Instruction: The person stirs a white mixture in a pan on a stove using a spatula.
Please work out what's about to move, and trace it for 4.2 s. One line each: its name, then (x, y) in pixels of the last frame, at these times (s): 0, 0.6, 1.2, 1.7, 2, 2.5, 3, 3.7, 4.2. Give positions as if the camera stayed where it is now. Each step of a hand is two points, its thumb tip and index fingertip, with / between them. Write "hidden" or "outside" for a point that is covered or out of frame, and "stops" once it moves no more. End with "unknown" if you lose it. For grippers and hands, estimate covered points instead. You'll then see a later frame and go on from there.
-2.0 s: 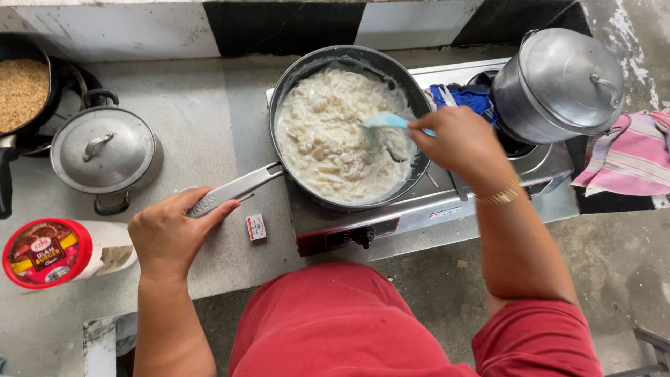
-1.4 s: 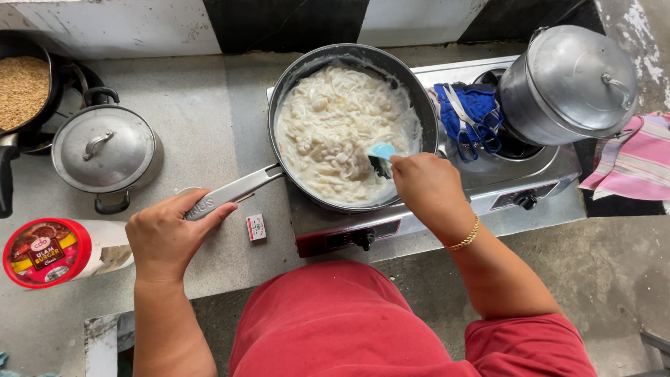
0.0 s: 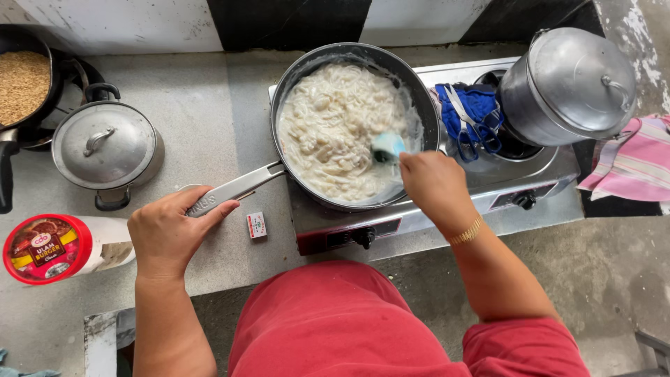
light blue spatula: (389, 148) (404, 167) (366, 146) (389, 132) (389, 179) (368, 114) (373, 182) (378, 116) (361, 175)
right hand: (399, 161)/(404, 166) (427, 180)/(431, 176) (377, 159)/(380, 163) (411, 144)/(415, 140) (407, 191)/(411, 193) (380, 119)/(383, 117) (391, 202)/(391, 197) (395, 120)/(401, 119) (376, 198)/(381, 197)

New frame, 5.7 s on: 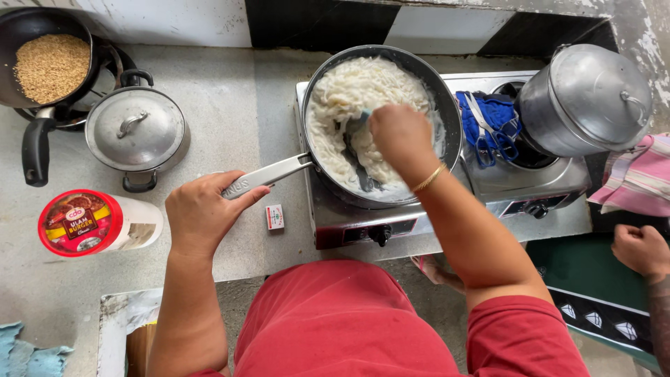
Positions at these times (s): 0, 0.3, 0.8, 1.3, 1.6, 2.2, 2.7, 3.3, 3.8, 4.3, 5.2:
light blue spatula: (362, 118) (390, 122) (349, 144) (396, 158) (397, 192) (426, 197) (405, 195) (434, 81) (353, 62) (371, 133) (369, 95)
left hand: (268, 191)/(241, 177) (267, 191)/(241, 178) (266, 189)/(240, 175) (258, 192)/(240, 166) (261, 200)/(241, 166) (238, 269)/(205, 248) (253, 261)/(218, 246) (265, 207)/(211, 180) (261, 204)/(239, 187) stops
right hand: (371, 119)/(379, 129) (414, 129)/(417, 135) (362, 161)/(368, 168) (410, 175)/(416, 176) (402, 236)/(403, 211) outside (412, 228)/(403, 208) (465, 112)/(462, 100) (389, 59)/(366, 54) (411, 92)/(383, 113) (391, 86)/(366, 94)

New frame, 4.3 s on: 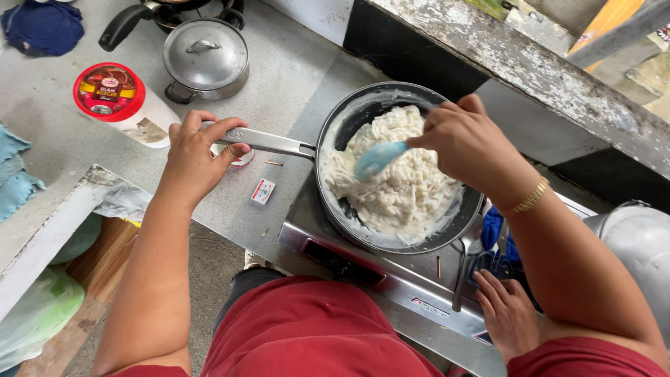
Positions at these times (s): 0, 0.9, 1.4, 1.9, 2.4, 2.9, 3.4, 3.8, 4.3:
light blue spatula: (383, 156) (409, 131) (415, 180) (407, 184) (448, 137) (453, 152) (401, 136) (428, 163) (421, 146)
left hand: (251, 152)/(242, 128) (253, 152)/(246, 127) (256, 139)/(247, 115) (257, 136)/(249, 114) (253, 127)/(252, 107) (252, 130)/(251, 112) (255, 135)/(251, 117) (255, 131)/(253, 114) (254, 125)/(252, 109)
right hand: (440, 140)/(404, 145) (432, 133)/(406, 129) (469, 203)/(437, 185) (433, 202)/(427, 193) (472, 172)/(470, 172) (459, 172)/(459, 169) (430, 173)/(417, 159) (454, 219)/(458, 196) (450, 175)/(442, 172)

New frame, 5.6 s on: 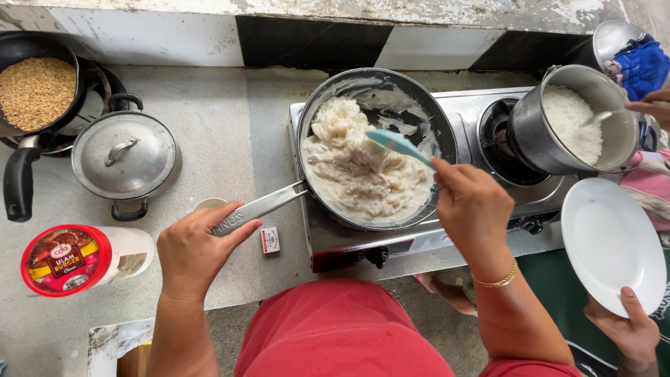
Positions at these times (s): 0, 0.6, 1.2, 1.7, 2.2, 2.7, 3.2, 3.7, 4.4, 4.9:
light blue spatula: (401, 146) (413, 159) (373, 115) (382, 153) (437, 143) (410, 159) (409, 119) (371, 139) (437, 165) (397, 160)
left hand: (257, 224)/(239, 208) (257, 225)/(238, 209) (264, 229)/(233, 221) (264, 228)/(235, 220) (262, 225)/(231, 215) (260, 227)/(229, 215) (261, 226)/(232, 217) (262, 226)/(232, 220) (262, 224)/(233, 214) (260, 225)/(229, 213)
right hand: (441, 176)/(433, 163) (449, 167)/(445, 160) (391, 112)/(378, 111) (426, 149)/(407, 146) (495, 157)/(479, 142) (447, 161)/(438, 160) (445, 128)/(434, 126) (406, 143)/(398, 138) (488, 189)/(477, 171) (423, 168)/(420, 166)

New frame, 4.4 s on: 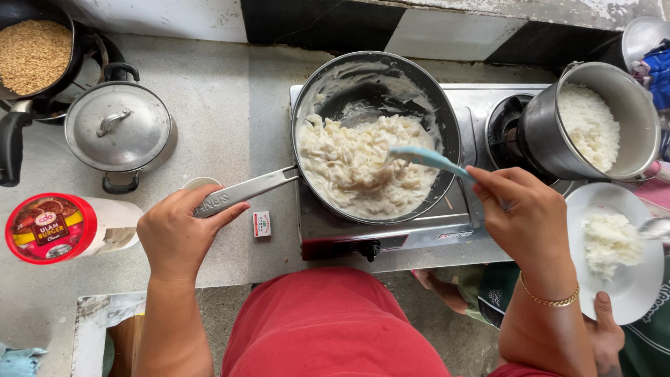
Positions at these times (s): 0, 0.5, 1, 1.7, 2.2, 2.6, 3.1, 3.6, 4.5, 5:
light blue spatula: (430, 159) (391, 152) (439, 129) (365, 72) (306, 109) (326, 148) (406, 171) (396, 172) (419, 119) (382, 127)
right hand: (481, 187)/(471, 168) (418, 162)/(415, 160) (451, 147)/(466, 147) (391, 45)/(392, 44) (321, 74)/(335, 91) (354, 153)/(373, 158) (452, 199)/(440, 185) (420, 193)/(421, 182) (444, 143)/(437, 139) (407, 136)/(395, 131)

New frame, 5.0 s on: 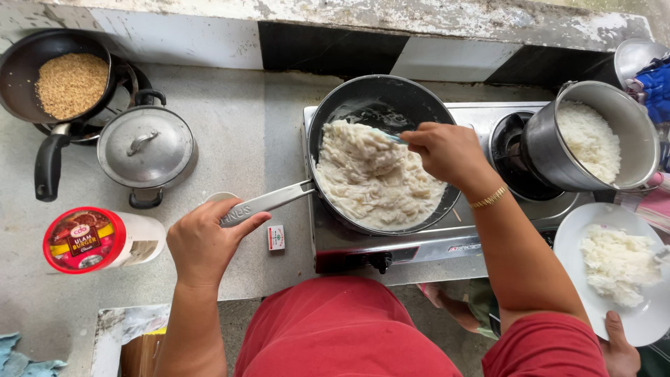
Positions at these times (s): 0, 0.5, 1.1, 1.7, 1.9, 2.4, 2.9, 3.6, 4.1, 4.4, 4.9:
light blue spatula: (389, 137) (422, 171) (400, 158) (430, 195) (420, 171) (415, 134) (411, 204) (399, 187) (414, 132) (422, 204) (403, 136)
right hand: (413, 145)/(402, 140) (469, 199)/(458, 183) (449, 165)/(430, 162) (451, 220)/(442, 208) (428, 193)/(426, 185) (437, 146)/(440, 144) (424, 221)/(429, 221) (410, 205)/(415, 206) (435, 136)/(439, 134) (440, 216)/(445, 213) (414, 137)/(418, 138)

